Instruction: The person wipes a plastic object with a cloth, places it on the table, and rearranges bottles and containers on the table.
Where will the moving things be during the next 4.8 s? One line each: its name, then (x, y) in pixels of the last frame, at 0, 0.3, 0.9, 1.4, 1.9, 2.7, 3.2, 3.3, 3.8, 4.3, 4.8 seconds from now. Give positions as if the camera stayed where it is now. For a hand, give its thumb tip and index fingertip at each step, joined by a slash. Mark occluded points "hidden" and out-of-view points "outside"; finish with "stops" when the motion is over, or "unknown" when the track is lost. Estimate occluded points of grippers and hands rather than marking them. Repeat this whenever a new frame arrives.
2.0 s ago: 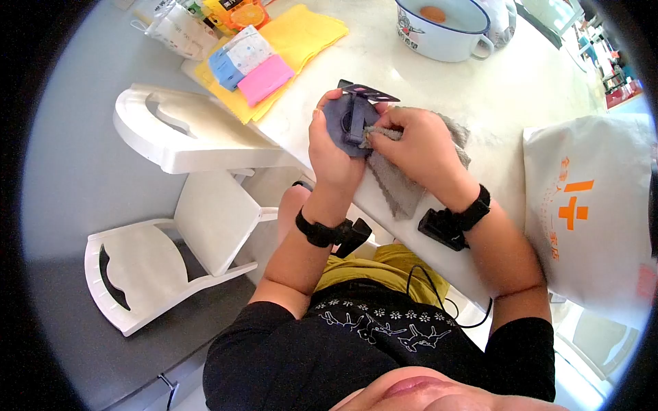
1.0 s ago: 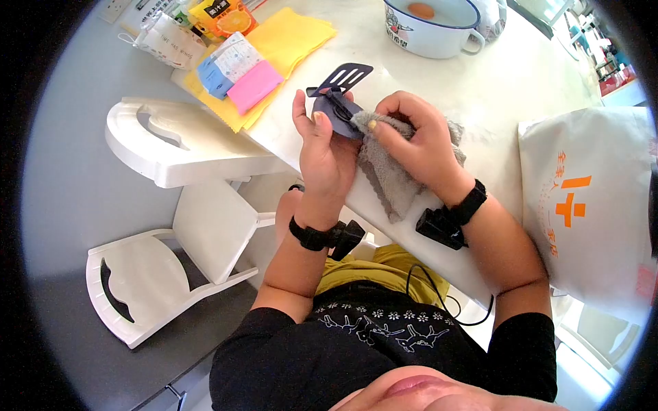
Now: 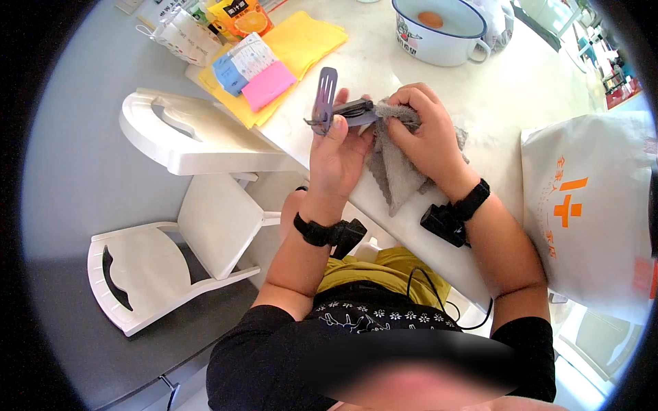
purple-gray phone stand: (339, 108) (350, 102) (342, 120) (349, 121) (349, 121) (349, 121) (346, 124) (345, 123) (344, 125) (351, 123) (346, 127)
gray cloth: (403, 162) (403, 170) (403, 167) (432, 158) (432, 153) (433, 153) stops
left hand: (335, 115)/(336, 88) (369, 126)/(326, 85) (293, 115)/(326, 86) (316, 114)/(334, 90) (316, 114)/(340, 93) (318, 112)/(342, 94) (309, 113)/(337, 101) (306, 110)/(335, 101) (304, 116)/(332, 96) (326, 117)/(350, 92) (318, 122)/(340, 97)
right hand: (393, 121)/(394, 105) (384, 127)/(378, 117) (392, 113)/(395, 103) (366, 147)/(367, 141) (372, 160)/(364, 153) (364, 160)/(355, 149) (371, 158)/(361, 150) (373, 154)/(366, 146) (371, 155)/(365, 145) (362, 154)/(359, 147) (378, 157)/(367, 153)

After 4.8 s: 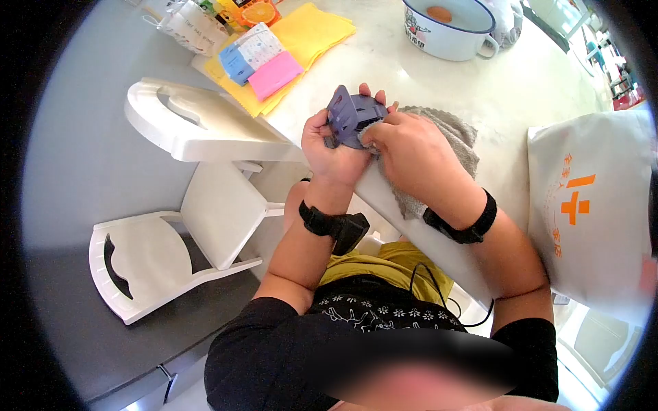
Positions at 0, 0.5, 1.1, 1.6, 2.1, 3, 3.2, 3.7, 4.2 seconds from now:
gray cloth: (444, 144) (448, 145) (446, 141) (451, 144) (423, 158) (452, 148) (453, 147) (423, 162) (454, 150)
left hand: (325, 111)/(348, 87) (325, 109)/(340, 87) (335, 105)/(350, 90) (330, 106)/(352, 87) (308, 106)/(332, 81) (329, 101)/(356, 80) (329, 101)/(360, 80) (321, 103)/(346, 80) (331, 104)/(355, 81)
right hand: (385, 148)/(373, 144) (383, 142)/(380, 138) (368, 146)/(373, 140) (387, 149)/(385, 145) (408, 99)/(421, 96) (369, 146)/(374, 140) (374, 148)/(380, 142) (406, 116)/(411, 113) (374, 139)/(379, 132)

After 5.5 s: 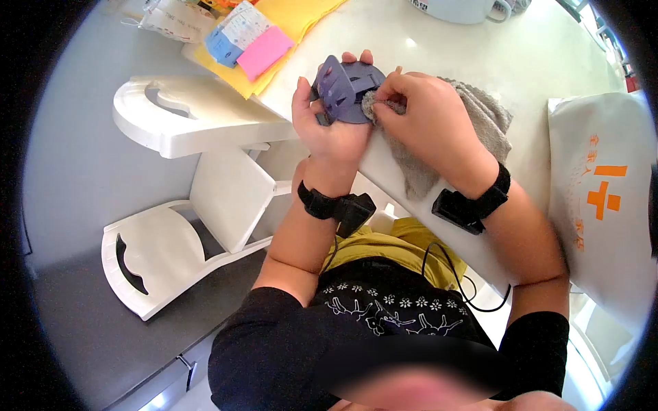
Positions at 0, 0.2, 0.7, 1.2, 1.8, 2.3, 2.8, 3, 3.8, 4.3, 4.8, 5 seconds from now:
purple-gray phone stand: (347, 90) (349, 92) (354, 90) (349, 93) (361, 93) (355, 95) (353, 92) (359, 95) (372, 77) (364, 70) (360, 76) (366, 77)
gray cloth: (473, 123) (470, 121) (468, 120) (476, 124) (467, 127) (481, 123) (439, 142) (435, 127) (439, 128) (440, 129) (435, 116) (437, 126)
left hand: (299, 80)/(331, 61) (304, 77)/(330, 63) (313, 77)/(342, 62) (304, 80)/(334, 62) (326, 78)/(344, 70) (312, 80)/(329, 68) (299, 83)/(320, 54) (305, 84)/(335, 50) (306, 76)/(358, 45) (336, 71)/(347, 40) (312, 74)/(337, 41) (323, 69)/(349, 41)
right hand: (383, 106)/(388, 101) (376, 112)/(378, 107) (370, 133)/(368, 125) (391, 110)/(393, 109) (366, 123)/(369, 120) (402, 103)/(408, 105) (404, 78)/(416, 80) (420, 54)/(422, 50) (406, 64)/(406, 52) (407, 67)/(409, 59) (417, 49)/(413, 41) (408, 57)/(403, 39)

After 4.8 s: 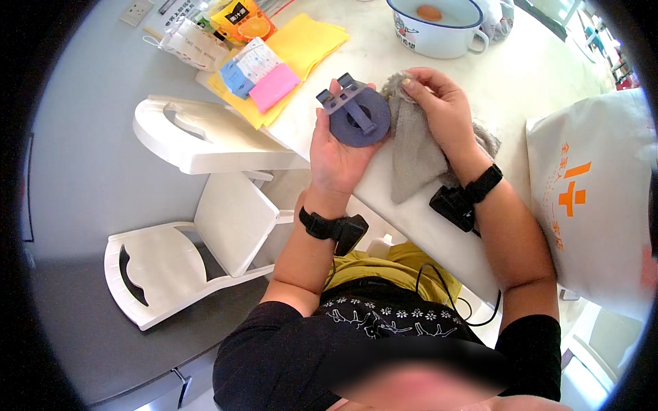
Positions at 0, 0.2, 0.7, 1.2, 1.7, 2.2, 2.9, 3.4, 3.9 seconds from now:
purple-gray phone stand: (356, 111) (361, 112) (372, 111) (371, 112) (357, 108) (362, 111) (358, 108) (377, 114) (370, 112)
gray cloth: (419, 144) (422, 153) (424, 159) (424, 158) (423, 137) (421, 158) (424, 161) (422, 155) (423, 156)
left hand: (315, 109)/(337, 81) (325, 105)/(346, 80) (341, 100)/(364, 81) (340, 102)/(363, 80) (323, 105)/(340, 79) (325, 104)/(345, 79) (322, 102)/(344, 76) (342, 97)/(371, 80) (336, 102)/(360, 80)
right hand: (403, 86)/(400, 79) (395, 94)/(392, 78) (392, 104)/(407, 90) (398, 106)/(411, 94) (422, 81)/(423, 68) (388, 106)/(383, 95) (389, 119)/(390, 110) (399, 99)/(410, 91) (391, 102)/(388, 93)

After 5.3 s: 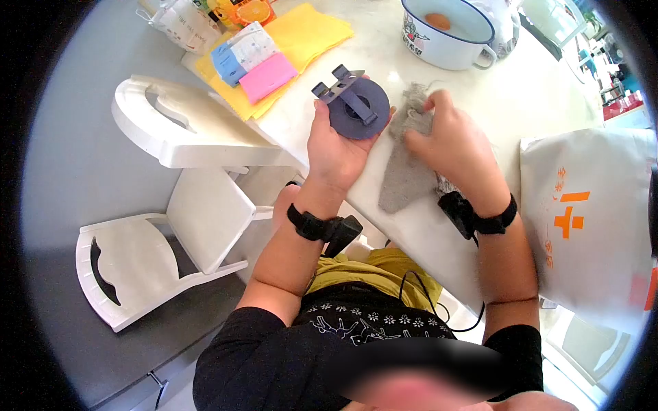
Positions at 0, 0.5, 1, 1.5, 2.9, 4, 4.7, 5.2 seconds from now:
purple-gray phone stand: (354, 103) (346, 102) (344, 103) (350, 103) (374, 112) (385, 115) (378, 115) (352, 103)
gray cloth: (413, 159) (418, 131) (425, 116) (428, 114) (419, 134) (420, 133) (416, 132) (414, 130)
left hand: (314, 99)/(352, 78) (308, 102)/(341, 76) (306, 104)/(338, 80) (313, 103)/(344, 78) (338, 101)/(372, 89) (349, 101)/(380, 91) (341, 101)/(372, 88) (314, 104)/(348, 82)
right hand: (414, 129)/(437, 111) (442, 111)/(445, 92) (445, 78)/(437, 100) (436, 87)/(442, 77) (420, 111)/(405, 98) (414, 100)/(410, 95) (408, 105)/(400, 89) (409, 103)/(408, 89)

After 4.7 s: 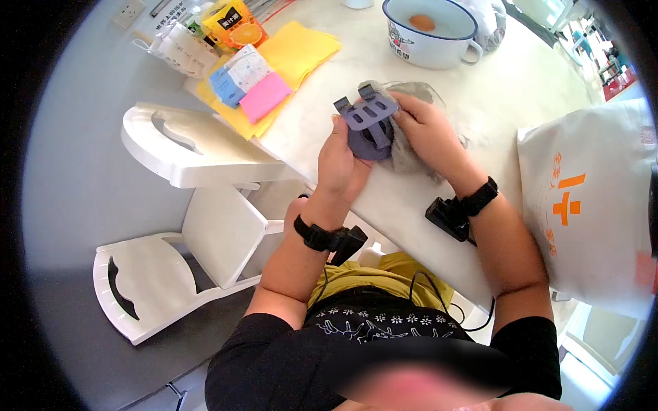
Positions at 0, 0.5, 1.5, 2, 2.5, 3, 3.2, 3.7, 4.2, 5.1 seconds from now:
purple-gray phone stand: (369, 123) (344, 115) (377, 130) (385, 141) (372, 133) (381, 135) (392, 141) (368, 129) (383, 139) (395, 139)
gray cloth: (407, 136) (405, 134) (415, 143) (418, 144) (408, 138) (411, 139) (417, 144) (410, 137) (416, 143) (391, 108)
left hand: (332, 114)/(361, 98) (308, 119)/(338, 95) (349, 116)/(371, 105) (355, 121)/(376, 119) (340, 114)/(365, 104) (346, 114)/(370, 106) (363, 122)/(379, 120) (333, 116)/(356, 101) (350, 118)/(369, 108) (365, 124)/(384, 125)
right hand: (396, 111)/(388, 95) (396, 109)/(396, 95) (403, 106)/(403, 103) (391, 121)/(389, 108) (402, 104)/(392, 99) (395, 109)/(389, 90) (398, 116)/(393, 98) (405, 102)/(391, 92) (396, 118)/(386, 93) (400, 111)/(385, 93)

